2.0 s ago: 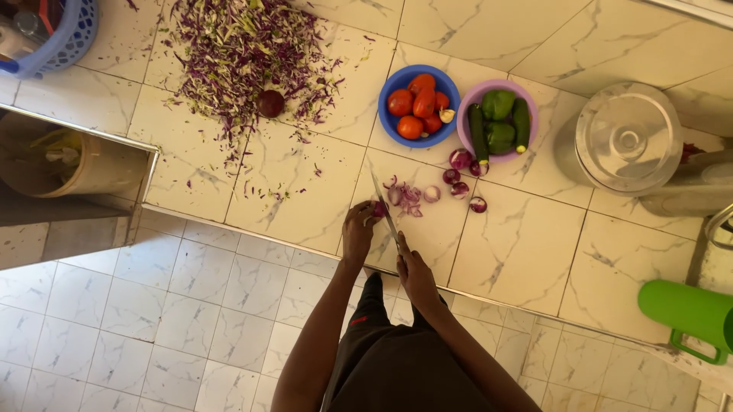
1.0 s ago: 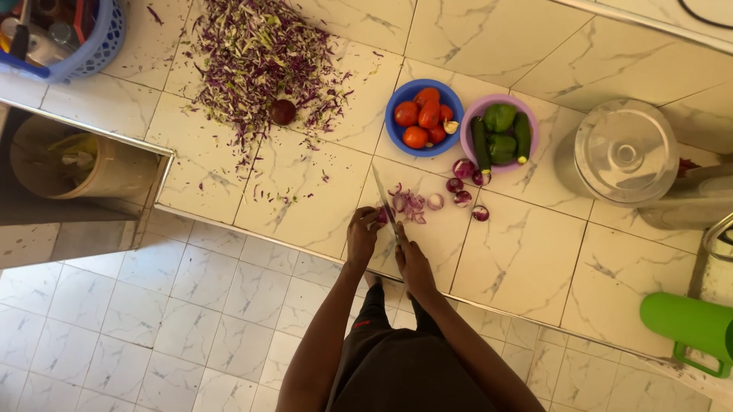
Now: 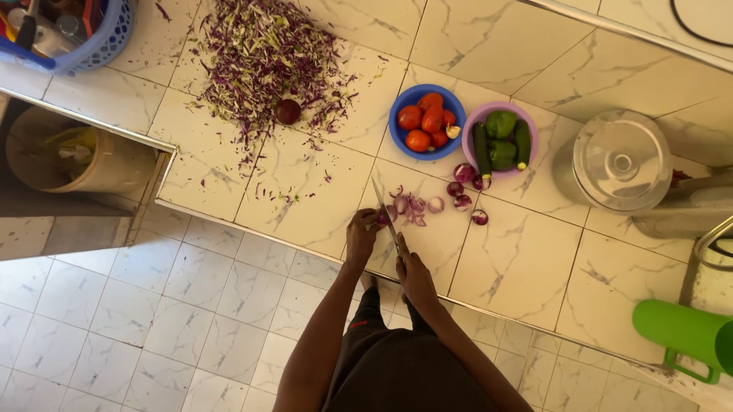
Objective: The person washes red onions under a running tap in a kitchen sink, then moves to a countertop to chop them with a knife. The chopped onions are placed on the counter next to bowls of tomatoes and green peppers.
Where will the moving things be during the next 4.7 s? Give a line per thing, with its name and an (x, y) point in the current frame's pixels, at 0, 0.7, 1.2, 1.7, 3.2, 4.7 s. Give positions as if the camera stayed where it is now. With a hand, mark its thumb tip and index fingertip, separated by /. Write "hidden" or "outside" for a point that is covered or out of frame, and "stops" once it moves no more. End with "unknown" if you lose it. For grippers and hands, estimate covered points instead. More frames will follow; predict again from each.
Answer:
right hand: (397, 261)/(399, 234) (396, 264)/(398, 236) (397, 266)/(399, 238) (395, 259)/(397, 232) (400, 265)/(399, 239) (416, 258)/(410, 233)

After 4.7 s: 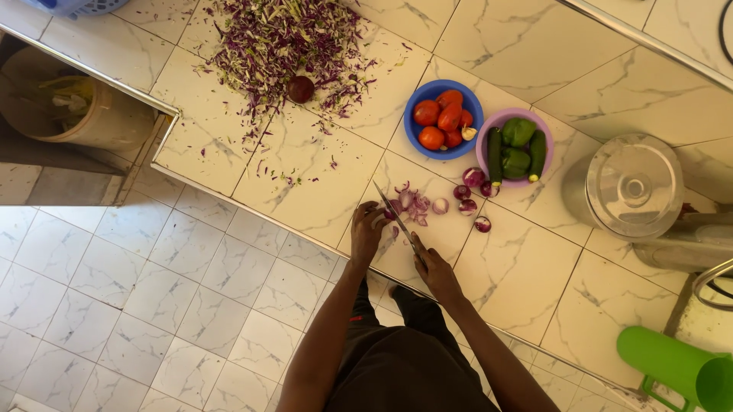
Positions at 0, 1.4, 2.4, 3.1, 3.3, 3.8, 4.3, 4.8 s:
kitchen knife: (401, 224) (400, 229) (392, 225) (419, 222) (443, 225) (444, 241) (438, 241) (425, 244)
left hand: (391, 219)/(385, 209) (389, 221)/(385, 214) (388, 221)/(384, 215) (389, 214)/(391, 189) (406, 198)/(424, 171) (406, 203)/(412, 188) (390, 211)/(402, 202) (382, 219)/(401, 212)
right hand: (415, 258)/(413, 232) (410, 265)/(410, 239) (401, 261)/(402, 235) (420, 263)/(429, 237) (438, 267)/(450, 242) (439, 281)/(455, 256) (434, 283)/(447, 257) (425, 288)/(436, 263)

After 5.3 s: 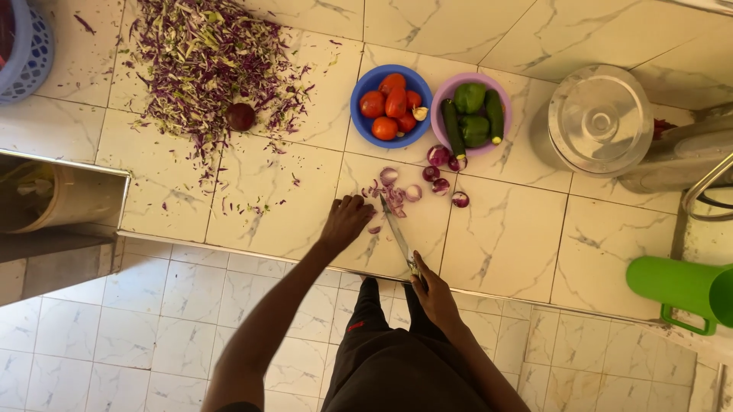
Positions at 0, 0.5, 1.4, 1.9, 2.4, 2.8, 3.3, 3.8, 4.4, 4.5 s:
kitchen knife: (399, 237) (393, 236) (384, 227) (374, 208) (380, 225) (372, 210) (380, 228) (377, 225) stops
right hand: (411, 279)/(413, 251) (407, 275)/(408, 247) (395, 266)/(396, 239) (387, 245)/(387, 220) (392, 264)/(393, 236) (389, 252)/(387, 224) (396, 264)/(393, 238) (393, 256)/(389, 228) stops

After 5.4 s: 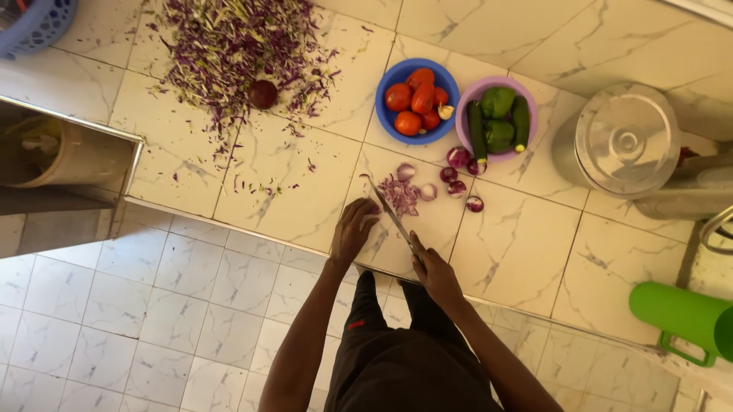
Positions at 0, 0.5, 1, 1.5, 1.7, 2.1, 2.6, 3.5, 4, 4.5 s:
kitchen knife: (397, 223) (386, 223) (388, 232) (391, 223) (389, 226) (380, 215) (392, 223) (387, 225) (381, 218) (397, 228)
left hand: (378, 215)/(373, 206) (375, 213)/(373, 209) (376, 212)/(373, 210) (380, 219)/(377, 211) (377, 217)/(375, 215) (377, 214)/(375, 216) (381, 215)/(375, 205) (375, 209)/(375, 212) (374, 210)/(375, 213) (354, 218)/(355, 200)
right hand: (414, 258)/(410, 233) (403, 259)/(400, 233) (403, 263)/(401, 236) (407, 260)/(405, 233) (403, 263)/(402, 236) (396, 256)/(394, 228) (410, 259)/(407, 234) (407, 259)/(403, 235) (398, 255)/(396, 228) (415, 268)/(412, 241)

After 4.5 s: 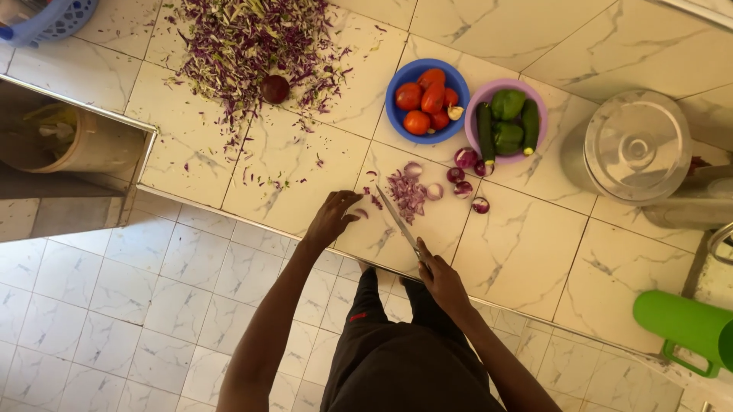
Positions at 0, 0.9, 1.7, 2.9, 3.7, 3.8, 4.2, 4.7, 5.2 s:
kitchen knife: (402, 227) (389, 205) (386, 216) (437, 222) (389, 222) (392, 222) (392, 223) (388, 217) (386, 216)
red onion slice: (412, 169) (412, 169) (412, 169) (412, 172) (371, 204) (374, 204) stops
left hand: (360, 216)/(362, 198) (374, 207)/(376, 208) (373, 206)/(373, 206) (411, 177)/(408, 171) (373, 208)/(371, 200) (375, 207)/(375, 200) stops
right hand: (418, 267)/(417, 240) (400, 247)/(400, 222) (400, 256)/(398, 229) (441, 263)/(449, 244) (405, 257)/(402, 233) (406, 257)/(405, 233) (404, 257)/(403, 233) (400, 251)/(400, 228) (397, 253)/(398, 229)

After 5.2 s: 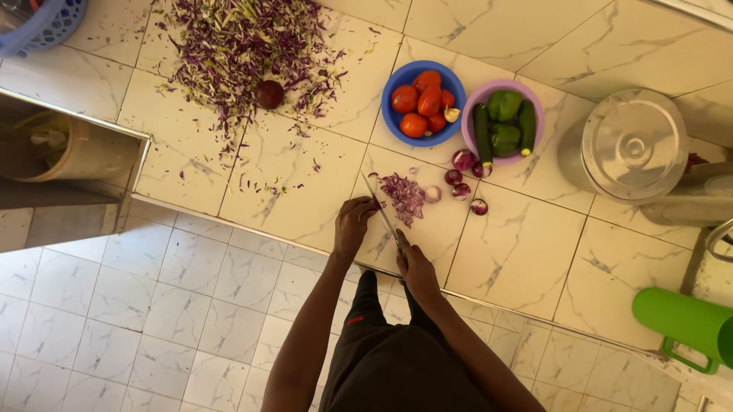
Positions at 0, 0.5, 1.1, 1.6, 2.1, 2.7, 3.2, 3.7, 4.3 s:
left hand: (376, 208)/(374, 205) (376, 208)/(373, 203) (376, 210)/(373, 204) (375, 209)/(372, 202) (372, 208)/(370, 203) (377, 208)/(374, 206) (377, 208)/(373, 203) (376, 208)/(372, 203) (381, 220)/(387, 218)
right hand: (397, 253)/(397, 229) (395, 250)/(396, 225) (393, 250)/(394, 227) (389, 239)/(389, 216) (389, 249)/(390, 223) (393, 244)/(391, 222) (398, 252)/(397, 228) (394, 243)/(390, 221) (403, 251)/(403, 224)

